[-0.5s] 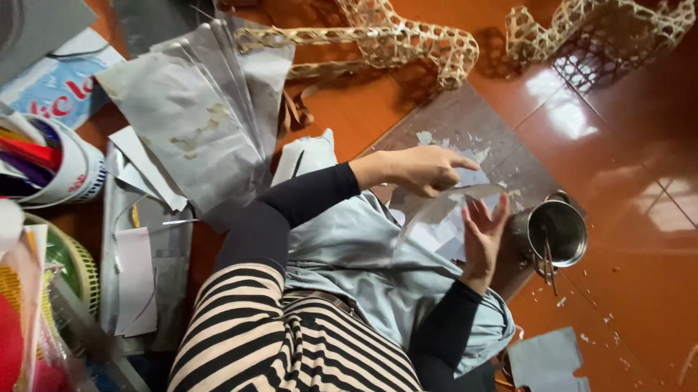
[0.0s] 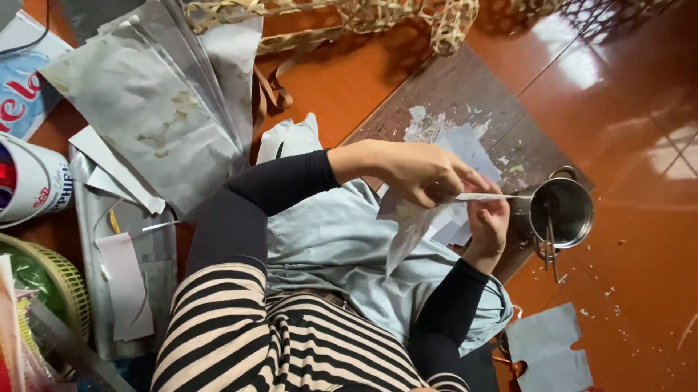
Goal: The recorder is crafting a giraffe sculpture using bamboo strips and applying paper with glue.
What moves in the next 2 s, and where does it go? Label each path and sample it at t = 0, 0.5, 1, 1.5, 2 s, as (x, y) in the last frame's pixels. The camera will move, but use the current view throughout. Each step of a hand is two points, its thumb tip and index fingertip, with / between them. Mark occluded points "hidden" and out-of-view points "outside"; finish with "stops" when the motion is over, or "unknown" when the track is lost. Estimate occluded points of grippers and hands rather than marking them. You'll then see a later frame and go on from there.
glue-coated paper sheet: (423, 221) (502, 204) (509, 212) (525, 220) (538, 222)
woven bamboo giraffe frame: (369, 13) (369, 13) outside outside (439, 41)
left hand: (432, 206)/(435, 192) (341, 68)/(343, 73) (324, 35)/(325, 38) (368, 59)/(367, 52) (420, 119)/(421, 111)
right hand: (482, 213)/(485, 178) (533, 234)/(530, 226) (533, 244)/(532, 229) (545, 255)/(545, 233) (554, 250)/(559, 228)

